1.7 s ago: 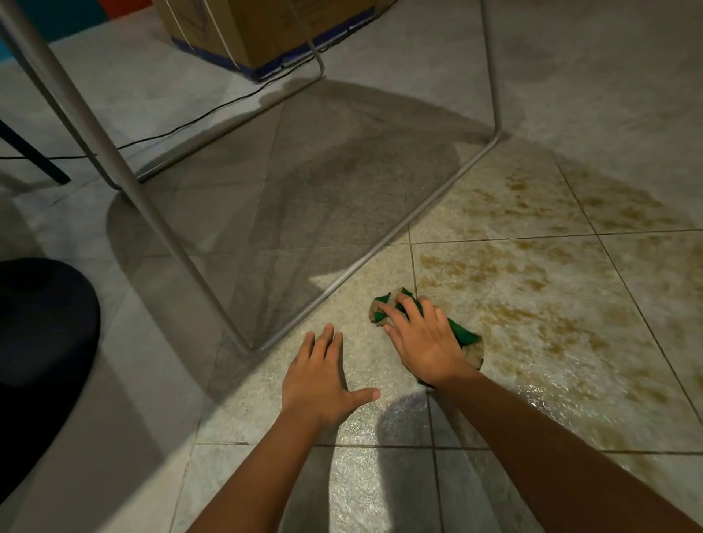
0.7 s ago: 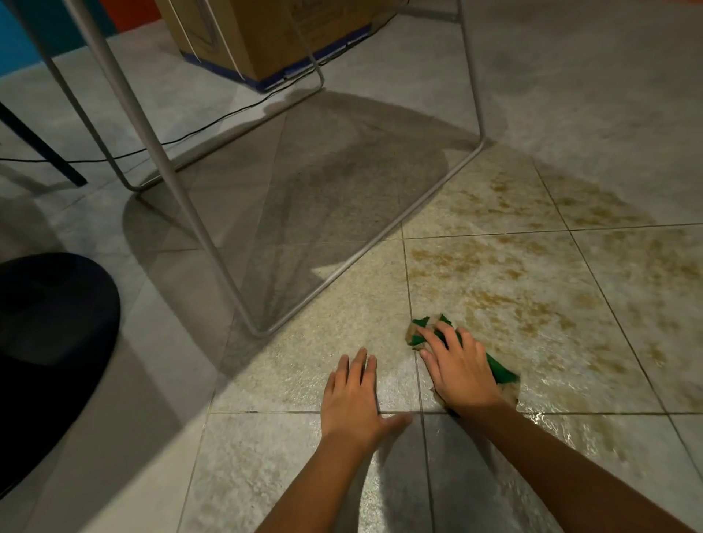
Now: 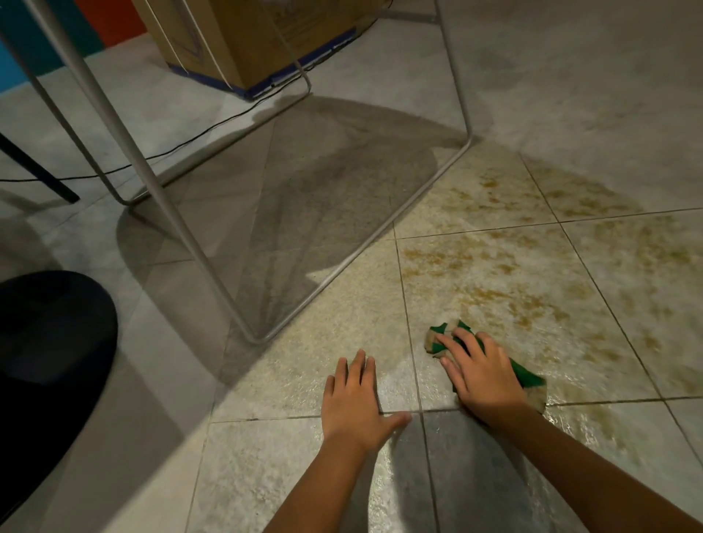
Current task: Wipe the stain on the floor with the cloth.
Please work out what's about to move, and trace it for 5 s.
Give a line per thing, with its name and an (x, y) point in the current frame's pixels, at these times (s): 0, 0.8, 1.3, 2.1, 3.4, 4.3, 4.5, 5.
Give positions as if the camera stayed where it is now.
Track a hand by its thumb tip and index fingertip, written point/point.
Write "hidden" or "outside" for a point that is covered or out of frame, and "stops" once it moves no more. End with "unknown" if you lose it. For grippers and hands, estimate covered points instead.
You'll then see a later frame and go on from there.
green and tan cloth: (487, 367) (527, 411) (548, 446) (579, 452) (661, 443) (598, 418) (615, 413) (550, 376)
left hand: (410, 405)/(368, 344) (457, 440)/(419, 364) (460, 441)/(422, 363) (495, 444)/(452, 360) (503, 421)/(442, 343) (487, 393)/(417, 319) (461, 376)/(406, 312) (448, 368)/(394, 310)
right hand: (447, 345)/(446, 342) (490, 378)/(477, 375) (508, 413)/(494, 406) (531, 427)/(516, 402) (618, 393)/(614, 390) (553, 388)/(543, 369) (568, 376)/(562, 363) (511, 348)/(501, 342)

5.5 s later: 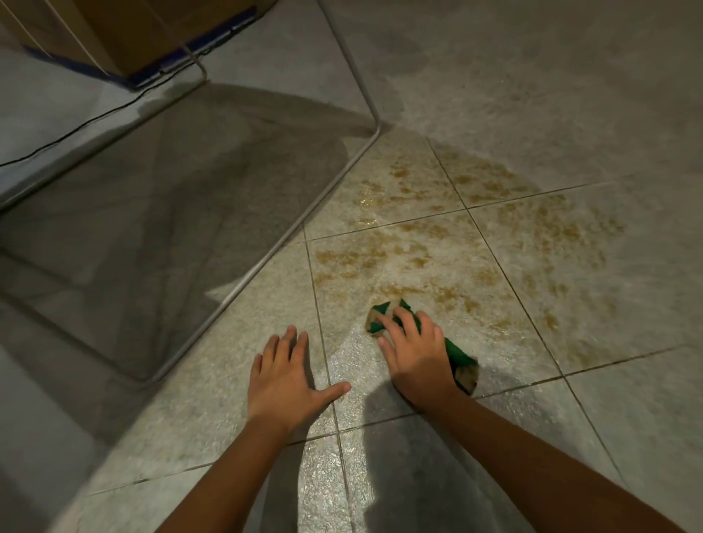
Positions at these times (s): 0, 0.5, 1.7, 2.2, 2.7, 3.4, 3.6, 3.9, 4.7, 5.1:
green and tan cloth: (423, 346) (409, 333) (340, 311) (362, 301) (338, 276) (349, 280) (376, 283) (368, 299) (408, 299) (435, 319)
left hand: (348, 385)/(302, 321) (321, 351)/(281, 308) (302, 350)/(262, 300) (297, 347)/(262, 298) (305, 336)/(266, 282) (305, 333)/(266, 281) (304, 333)/(266, 280) (309, 331)/(267, 281) (375, 353)/(326, 287) (375, 353)/(328, 287)
right hand: (386, 334)/(389, 318) (370, 327)/(368, 311) (301, 313)/(298, 301) (325, 293)/(330, 279) (304, 267)/(304, 256) (316, 270)/(319, 259) (343, 270)/(349, 259) (330, 288)/(334, 274) (374, 285)/(376, 275) (398, 295)/(401, 294)

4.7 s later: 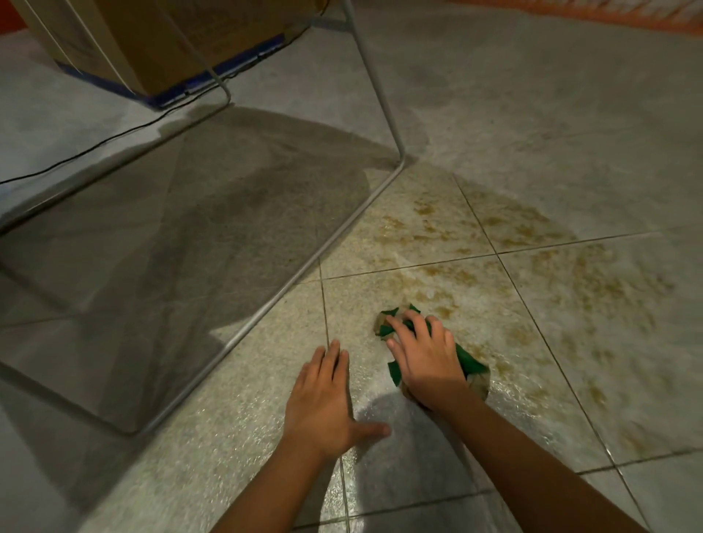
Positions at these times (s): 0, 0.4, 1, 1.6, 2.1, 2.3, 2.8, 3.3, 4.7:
green and tan cloth: (432, 355) (462, 382) (503, 386) (516, 388) (520, 440) (559, 417) (574, 448) (635, 484) outside
left hand: (394, 419)/(342, 336) (394, 420)/(343, 335) (397, 418)/(352, 339) (455, 446)/(405, 356) (458, 448)/(405, 356) (457, 449)/(405, 356) (456, 450)/(406, 358) (509, 464)/(460, 361) (512, 469)/(459, 362)
right hand: (395, 336)/(396, 323) (423, 352)/(423, 346) (462, 352)/(463, 351) (477, 364)/(477, 346) (476, 417)/(471, 384) (521, 385)/(522, 365) (529, 408)/(524, 388) (588, 442)/(573, 411) (688, 451)/(674, 452)

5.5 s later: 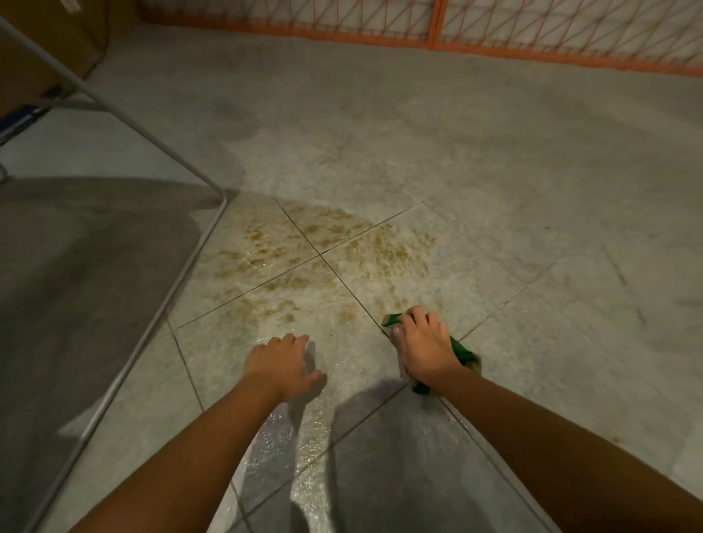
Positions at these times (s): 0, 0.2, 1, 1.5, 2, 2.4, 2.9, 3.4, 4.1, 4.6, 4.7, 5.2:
green and tan cloth: (433, 353) (448, 337) (434, 299) (404, 336) (378, 335) (372, 320) (332, 336) (301, 325) (304, 334) (269, 321) (275, 321) (250, 317)
left hand: (325, 365)/(308, 326) (316, 359)/(298, 320) (284, 348)/(259, 318) (301, 367)/(240, 342) (294, 373)/(220, 358) (289, 379)/(216, 364) (287, 373)/(216, 365) (286, 372)/(218, 363) (274, 377)/(209, 364) (249, 370)/(183, 362) stops
right hand: (397, 323)/(399, 313) (416, 294)/(420, 292) (400, 260)/(404, 263) (372, 330)/(371, 335) (349, 344)/(342, 345) (339, 322)/(336, 322) (324, 348)/(310, 321) (276, 335)/(277, 324) (272, 336)/(269, 322) (240, 325)/(233, 312) (244, 325)/(238, 311) (217, 319)/(213, 308)

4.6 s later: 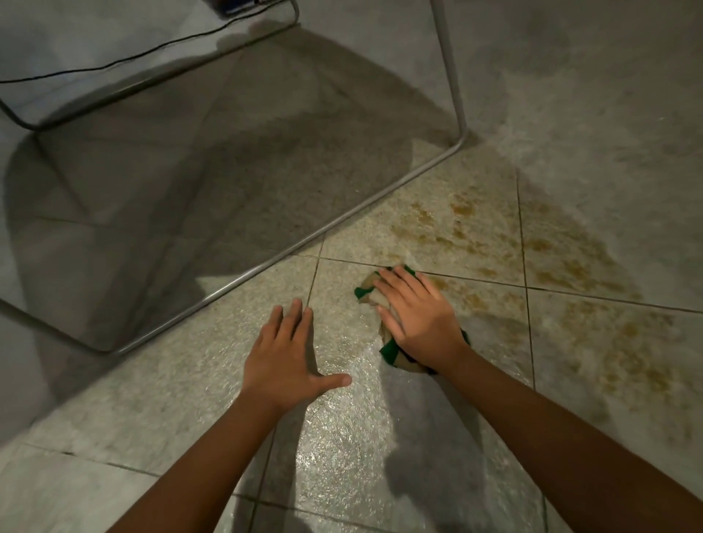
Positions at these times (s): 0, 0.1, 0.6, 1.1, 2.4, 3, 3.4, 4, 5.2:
green and tan cloth: (410, 320) (416, 326) (394, 300) (377, 289) (394, 278) (414, 302) (453, 300) (459, 314) (507, 410)
left hand: (354, 381)/(308, 297) (354, 381)/(308, 297) (356, 377)/(309, 298) (356, 376)/(309, 296) (355, 317)/(320, 258) (355, 318)/(320, 258) (367, 323)/(333, 266) (410, 389)/(356, 301) (453, 442)/(407, 338)
right hand: (379, 302)/(382, 281) (383, 306)/(387, 284) (363, 279)/(367, 260) (345, 277)/(346, 258) (362, 264)/(364, 245) (380, 279)/(385, 262) (427, 275)/(434, 258) (429, 288)/(435, 270) (471, 374)/(473, 353)

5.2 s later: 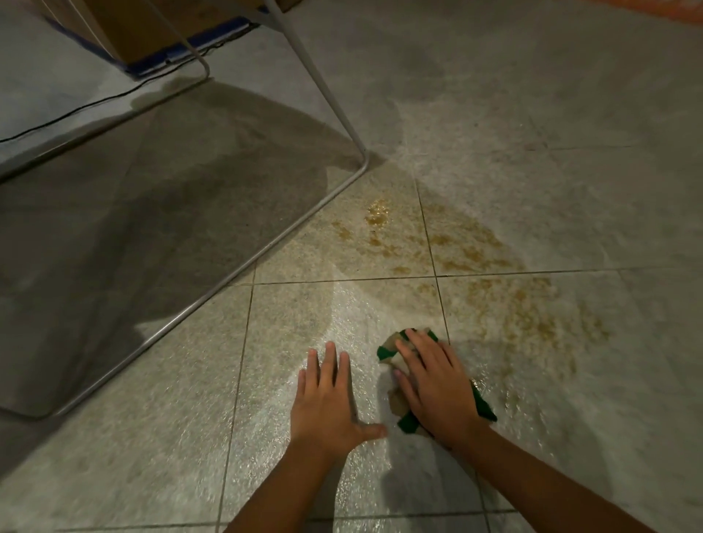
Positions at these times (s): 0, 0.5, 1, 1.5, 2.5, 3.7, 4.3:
green and tan cloth: (433, 384) (471, 376) (469, 377) (481, 399) (546, 398) (591, 406) (575, 390)
left hand: (391, 422)/(340, 340) (388, 423)/(342, 342) (411, 444)/(368, 351) (414, 444)/(368, 351) (456, 438)/(415, 343) (469, 397)/(423, 318) (469, 396)/(424, 319)
right hand: (397, 359)/(402, 341) (442, 347)/(449, 334) (438, 346)/(441, 335) (448, 367)/(447, 351) (517, 359)/(515, 344) (570, 357)/(570, 352) (549, 347)/(555, 336)

